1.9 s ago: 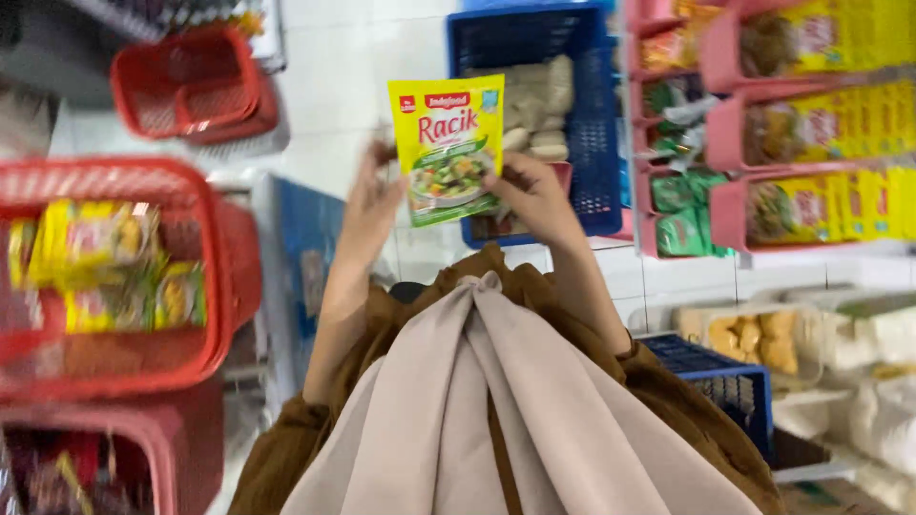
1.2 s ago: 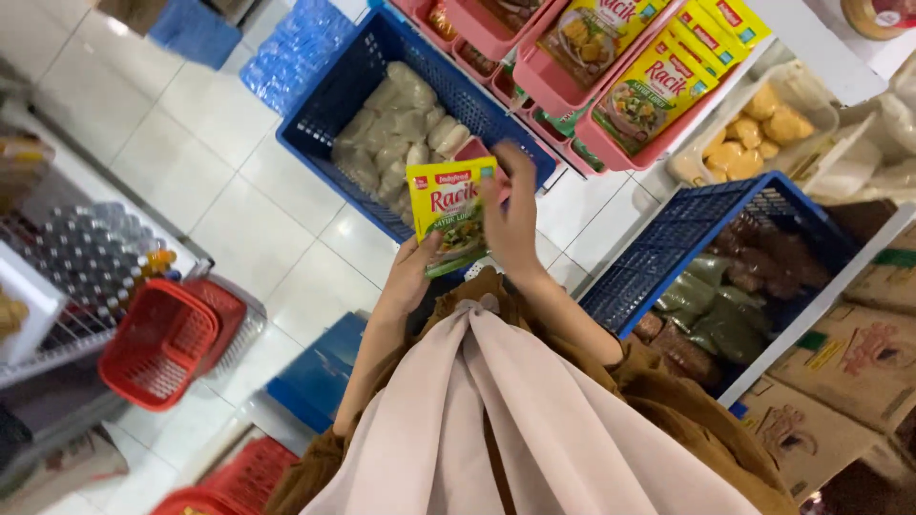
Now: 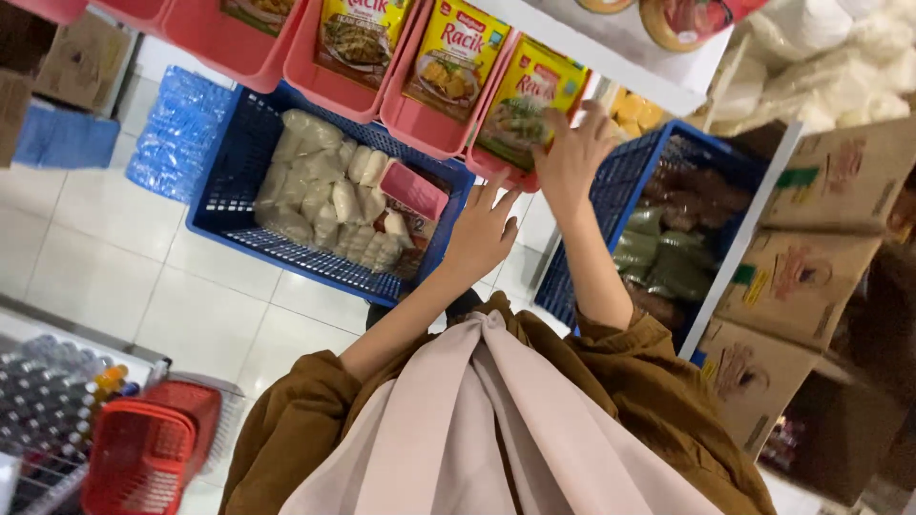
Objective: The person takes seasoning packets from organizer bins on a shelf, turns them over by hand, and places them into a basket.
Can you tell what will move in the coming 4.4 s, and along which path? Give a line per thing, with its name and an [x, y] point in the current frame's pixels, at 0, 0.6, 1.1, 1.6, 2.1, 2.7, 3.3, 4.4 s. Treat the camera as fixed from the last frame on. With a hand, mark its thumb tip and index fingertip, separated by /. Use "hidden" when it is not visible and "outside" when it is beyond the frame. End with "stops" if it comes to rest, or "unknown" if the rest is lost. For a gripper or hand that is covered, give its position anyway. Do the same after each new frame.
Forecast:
yellow-green Racik packet with vegetable picture: [530, 106] [548, 60] [604, 118] stops
left hand: [511, 224]/[517, 190] [497, 192]/[510, 156] [341, 301]/[331, 269] outside outside outside outside outside/[170, 495]
right hand: [537, 145]/[548, 109] [545, 76]/[546, 54] [502, 172]/[501, 155] [244, 494]/[221, 512] outside outside outside [234, 507]/[208, 480]

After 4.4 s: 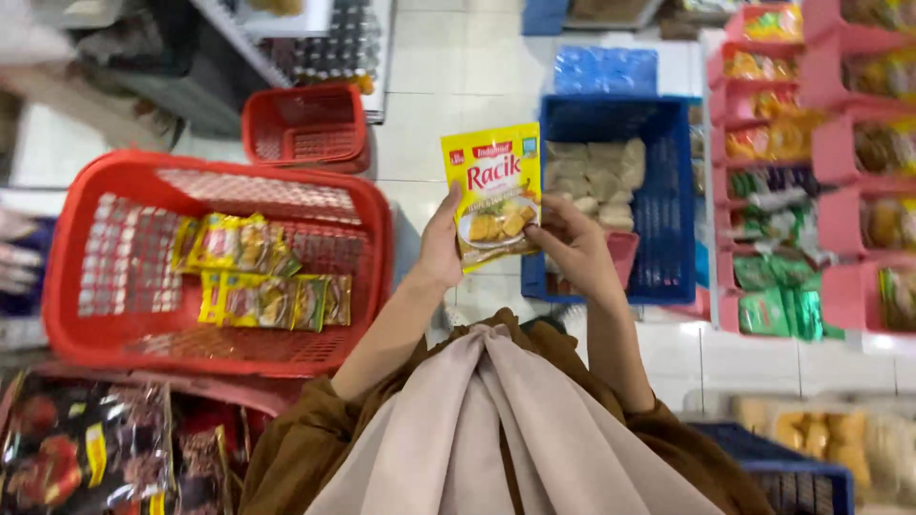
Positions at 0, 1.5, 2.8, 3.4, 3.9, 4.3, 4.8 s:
yellow-brown Racik fried tempeh packet: [494, 196] [909, 177] [900, 239] stops
yellow-brown Racik fried tempeh packet: [255, 300] [255, 300] [255, 300] [255, 300] [288, 272] [236, 282] [368, 243]
left hand: [455, 182]/[495, 179] [808, 231]/[848, 205] [460, 253]/[450, 230] [372, 299]/[353, 303] [363, 298]/[355, 304] [360, 301]/[348, 301] [354, 266]/[376, 243]
right hand: [537, 225]/[532, 193] [868, 201]/[883, 194] [523, 233]/[502, 225] [332, 290]/[319, 284] [323, 277]/[315, 269] [265, 278]/[256, 272] [413, 260]/[405, 240]

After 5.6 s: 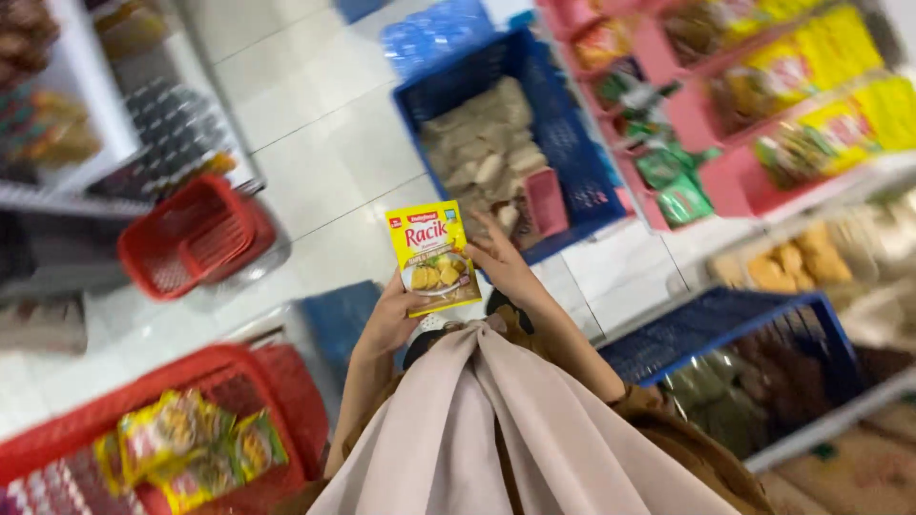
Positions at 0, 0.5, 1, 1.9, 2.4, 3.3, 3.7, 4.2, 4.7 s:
yellow-brown Racik fried tempeh packet: [434, 257] [704, 133] [768, 74] [807, 82] stops
yellow-green Racik packet with orange soup picture: [258, 446] [258, 446] [258, 446] [258, 446] [258, 446] [258, 446] [270, 392] [172, 428] [320, 343]
left hand: [430, 295]/[432, 253] [657, 153]/[665, 117] [693, 144]/[714, 118] [576, 178]/[580, 147] [375, 313]/[365, 294] [304, 375]/[303, 374] [314, 375]/[308, 371] [275, 383]/[279, 375] [340, 353]/[362, 322]
right hand: [470, 248]/[471, 210] [703, 173]/[731, 133] [766, 94]/[788, 57] [678, 76]/[684, 62] [427, 291]/[410, 290] [271, 366]/[266, 351] [298, 362]/[296, 345] [232, 358]/[229, 353] [344, 369]/[321, 348]

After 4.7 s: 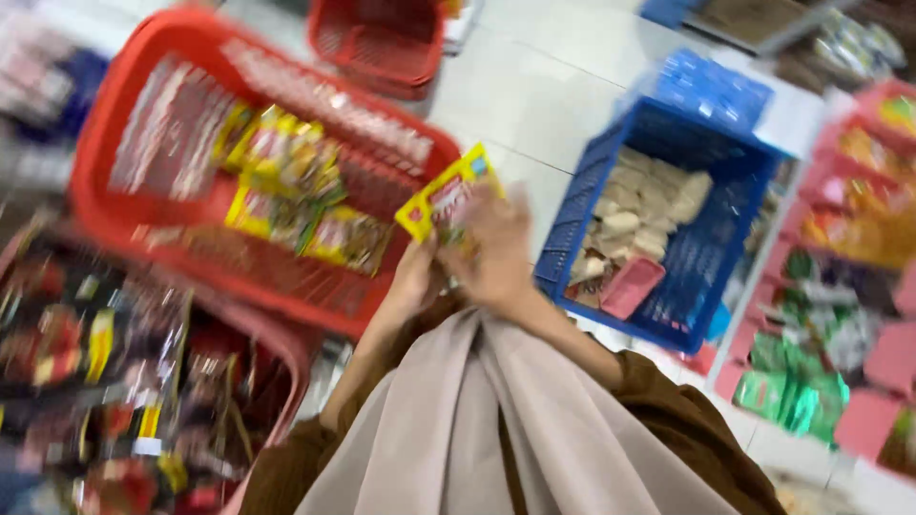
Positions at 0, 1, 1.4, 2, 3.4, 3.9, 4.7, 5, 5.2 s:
yellow-green Racik packet with orange soup picture: [452, 203] outside outside outside hidden hidden hidden hidden hidden
yellow-brown Racik fried fish packet: [348, 239] [348, 239] [348, 239] [348, 239] [348, 239] [348, 239] [383, 271] [376, 254] [373, 231]
left hand: [434, 229]/[465, 220] [846, 384]/[874, 354] [882, 427]/outside [865, 423]/[913, 427] [480, 316]/[475, 292] [419, 307]/[407, 294] [426, 306]/[418, 301] [427, 305]/[420, 300] [429, 301]/[416, 288]
right hand: [447, 241]/[451, 207] outside outside outside [513, 332]/[491, 313] [429, 291]/[424, 273] [406, 279]/[415, 265] [388, 258]/[384, 244] [399, 252]/[388, 237]

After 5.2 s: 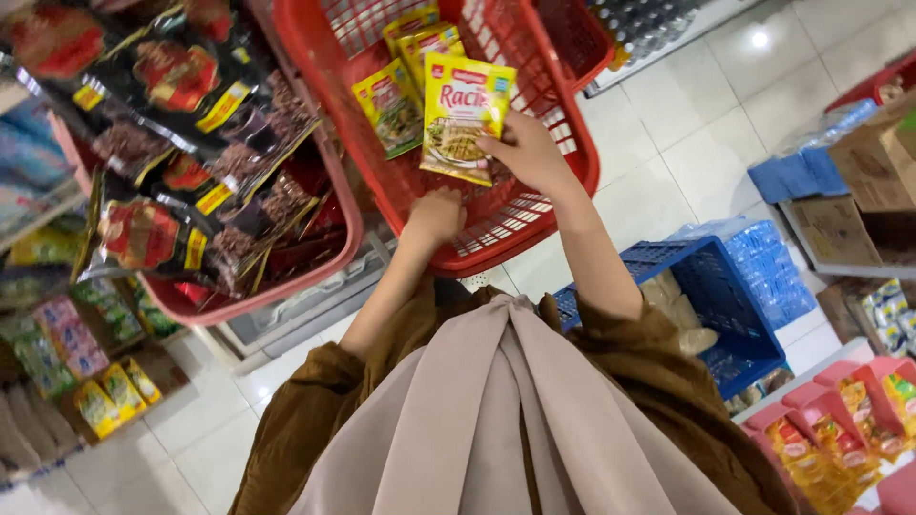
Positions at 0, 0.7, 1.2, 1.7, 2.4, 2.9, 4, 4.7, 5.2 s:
yellow-brown Racik fried fish packet: [465, 119] [645, 288] [698, 389] outside outside outside outside outside outside
left hand: [464, 217]/[459, 200] [576, 267]/[598, 268] [651, 348]/[660, 357] [703, 499]/[723, 495] outside outside outside outside [705, 416]/[727, 403]
right hand: [484, 146]/[482, 127] [632, 321]/[637, 308] [658, 398]/[739, 428] outside outside outside outside outside [708, 415]/[725, 400]

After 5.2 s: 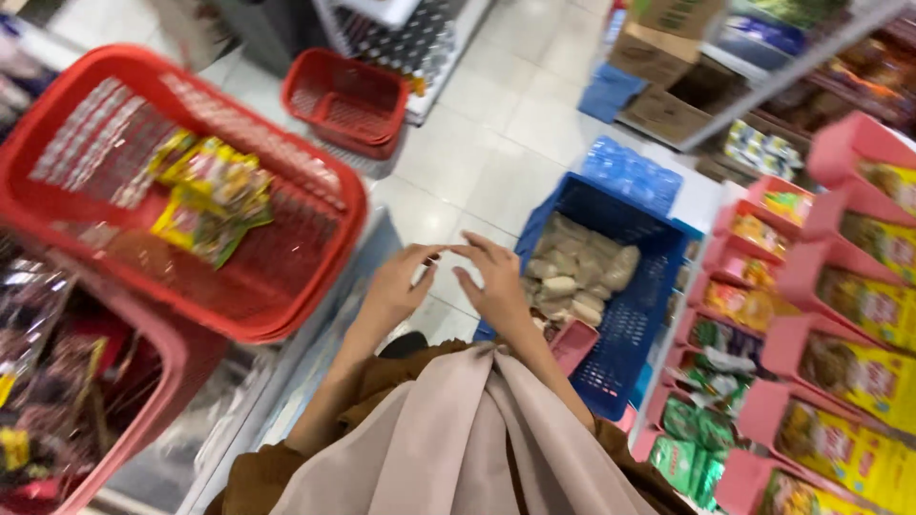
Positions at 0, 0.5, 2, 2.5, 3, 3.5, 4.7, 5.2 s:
yellow-green Racik sayur lodeh packet: [197, 229] [197, 229] [191, 197] [354, 218] [466, 273] [631, 379] [640, 367] [633, 366]
left hand: [434, 271]/[443, 247] [252, 265]/[243, 247] [231, 262]/[227, 262] [312, 245]/[338, 234] [428, 289]/[452, 285] [594, 387]/[611, 367] [612, 335]/[630, 324] [601, 342]/[623, 329]
right hand: [455, 271]/[454, 247] [311, 295]/[317, 284] [220, 199]/[224, 192] [379, 264]/[381, 247] [418, 314]/[446, 273] [641, 421]/[682, 405] [604, 380]/[636, 372] [599, 395]/[624, 387]

